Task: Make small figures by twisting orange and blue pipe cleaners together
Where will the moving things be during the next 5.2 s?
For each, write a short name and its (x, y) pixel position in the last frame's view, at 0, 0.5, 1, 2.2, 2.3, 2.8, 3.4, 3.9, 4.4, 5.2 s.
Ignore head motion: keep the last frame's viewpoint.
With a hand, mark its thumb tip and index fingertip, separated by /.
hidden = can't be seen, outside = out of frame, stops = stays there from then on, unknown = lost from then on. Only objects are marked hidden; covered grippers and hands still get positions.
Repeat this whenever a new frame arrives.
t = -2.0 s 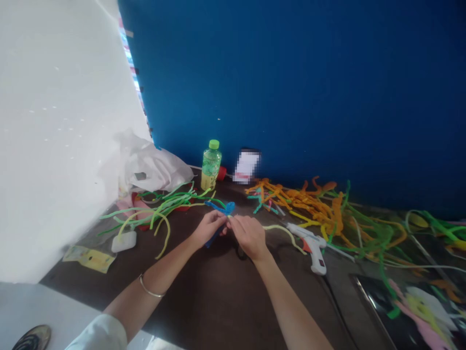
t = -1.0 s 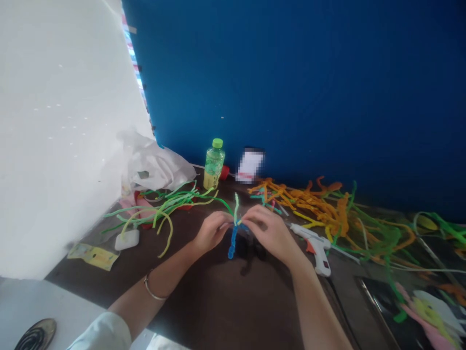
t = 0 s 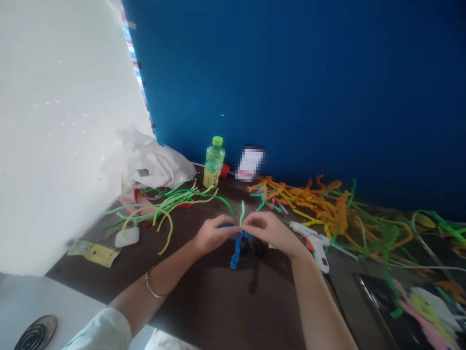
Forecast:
blue pipe cleaner figure: (239, 239) (237, 223) (225, 205) (236, 217) (237, 218) (234, 218) (222, 205) (226, 209) (226, 218) (219, 212)
pale yellow pipe cleaner: (243, 229) (265, 254) (248, 260) (290, 219) (232, 210) (269, 207) (268, 233) (268, 225) (274, 224) (262, 238)
left hand: (231, 233)/(239, 229) (232, 221)/(233, 221) (222, 208)/(221, 209) unknown
right hand: (243, 226)/(243, 229) (240, 220)/(239, 221) (230, 217)/(226, 216) (229, 213)/(227, 219) (237, 204)/(235, 210) (239, 201)/(240, 204) (233, 213)/(227, 213) (233, 216)/(232, 218) (238, 217)/(236, 218) (229, 217)/(223, 210)

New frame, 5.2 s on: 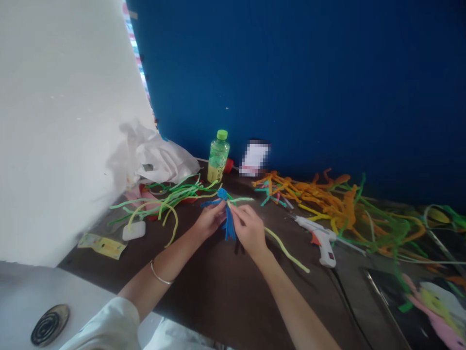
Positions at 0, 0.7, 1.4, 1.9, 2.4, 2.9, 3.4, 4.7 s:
pale yellow pipe cleaner: (268, 231) (238, 215) (273, 215) (265, 231) (265, 222) (270, 220) (278, 230) (268, 235)
left hand: (225, 201)/(225, 203) (230, 208)/(225, 217) (230, 205)/(230, 205) (222, 199)/(224, 201) (225, 202)/(226, 206) (228, 208)/(227, 210) (233, 212)/(231, 212) (226, 202)/(228, 205)
right hand: (235, 212)/(228, 204) (241, 212)/(239, 214) (238, 209)/(238, 211) (235, 212)/(227, 207) (235, 216)/(226, 211) (239, 214)/(232, 214) (245, 212)/(239, 212) (239, 216)/(231, 207)

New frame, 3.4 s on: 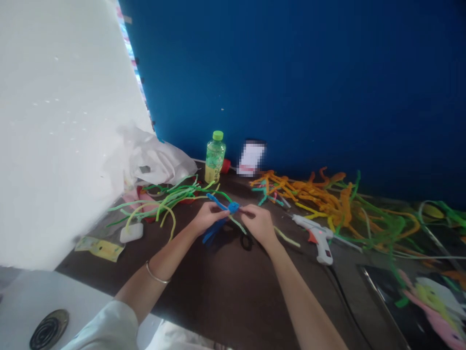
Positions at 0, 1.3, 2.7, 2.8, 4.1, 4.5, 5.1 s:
pale yellow pipe cleaner: (275, 228) (264, 234) (268, 229) (267, 226) (267, 228) (261, 235) (268, 225)
left hand: (230, 212)/(229, 212) (223, 202)/(225, 205) (227, 204)/(227, 211) (227, 203)/(227, 211) (228, 208)/(228, 208) (224, 202)/(225, 207) (231, 208)/(233, 212)
right hand: (242, 212)/(236, 212) (236, 216)/(228, 207) (241, 217)/(231, 209) (240, 217)/(230, 210) (234, 215)/(230, 212) (232, 217)/(224, 214) (241, 215)/(234, 212)

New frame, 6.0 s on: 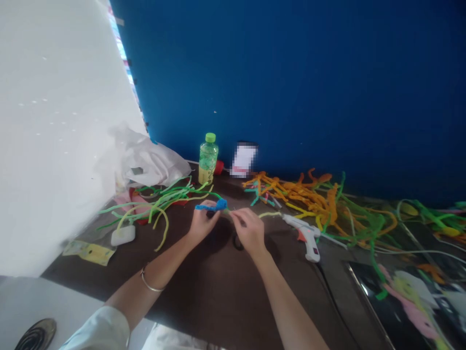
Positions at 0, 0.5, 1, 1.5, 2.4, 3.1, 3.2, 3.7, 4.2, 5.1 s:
blue pipe cleaner figure: (216, 207) (211, 209) (212, 212) (216, 212) (211, 205) (210, 213) (212, 214) (216, 212) (216, 211) (208, 213)
pale yellow pipe cleaner: (259, 216) (254, 223) (256, 224) (249, 222) (251, 226) (244, 224) (244, 224) (251, 221) (248, 221) (241, 220)
left hand: (220, 210)/(220, 209) (216, 203)/(216, 208) (218, 204)/(215, 214) (226, 215)/(225, 217) (216, 205)/(217, 206) (219, 205)/(219, 212) (221, 208)/(220, 215) (227, 215)/(224, 216) (225, 216)/(219, 215) (218, 204)/(218, 205)
right hand: (233, 214)/(231, 215) (226, 219)/(220, 215) (228, 220)/(222, 217) (237, 216)/(230, 214) (225, 219)/(221, 216) (227, 218)/(222, 218) (227, 220)/(222, 218) (235, 217)/(230, 215) (236, 215)/(233, 214) (226, 218)/(221, 216)

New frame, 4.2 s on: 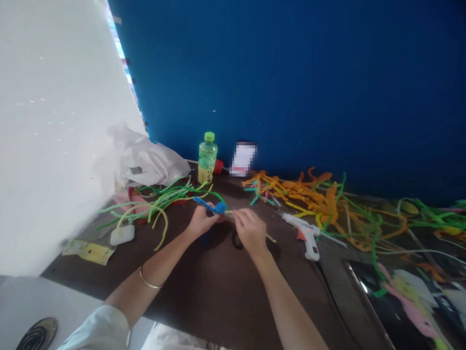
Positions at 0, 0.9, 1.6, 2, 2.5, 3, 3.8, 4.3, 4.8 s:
blue pipe cleaner figure: (215, 210) (207, 213) (213, 211) (212, 207) (209, 211) (215, 211) (205, 208) (209, 212) (212, 210)
pale yellow pipe cleaner: (248, 220) (240, 219) (249, 217) (243, 222) (235, 218) (247, 217) (233, 219) (228, 217) (239, 215)
left hand: (224, 216)/(218, 214) (217, 203)/(217, 205) (227, 219)/(220, 213) (222, 212)/(215, 208) (220, 206)/(217, 208) (227, 218)/(220, 215) (216, 203)/(213, 205) (222, 209)/(218, 210) (225, 217)/(217, 213)
right hand: (235, 214)/(232, 213) (225, 218)/(220, 215) (235, 215)/(233, 213) (229, 216)/(227, 217) (226, 217)/(223, 216) (235, 216)/(233, 214) (224, 218)/(219, 215) (231, 216)/(227, 214) (235, 215)/(233, 214)

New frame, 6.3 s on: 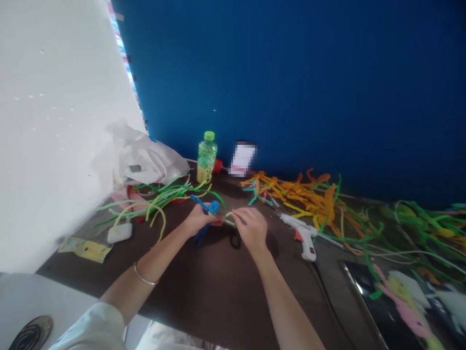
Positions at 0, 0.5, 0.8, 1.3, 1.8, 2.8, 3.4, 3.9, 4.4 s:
pale yellow pipe cleaner: (232, 215) (221, 215) (220, 210) (223, 214) (225, 220) (222, 208) (221, 211) (225, 216) (222, 211)
left hand: (224, 217)/(216, 213) (215, 205)/(208, 205) (216, 205)/(210, 205) (220, 210)/(213, 209) (223, 216)/(218, 214) (216, 205)/(210, 204) (217, 206)/(210, 205) (222, 215)/(214, 211) unknown
right hand: (233, 213)/(231, 213) (222, 217)/(219, 219) (224, 216)/(221, 218) (230, 216)/(226, 218) (227, 218)/(222, 216) (223, 214)/(221, 211) (223, 217)/(219, 217) (231, 214)/(227, 212) (225, 215)/(222, 216)

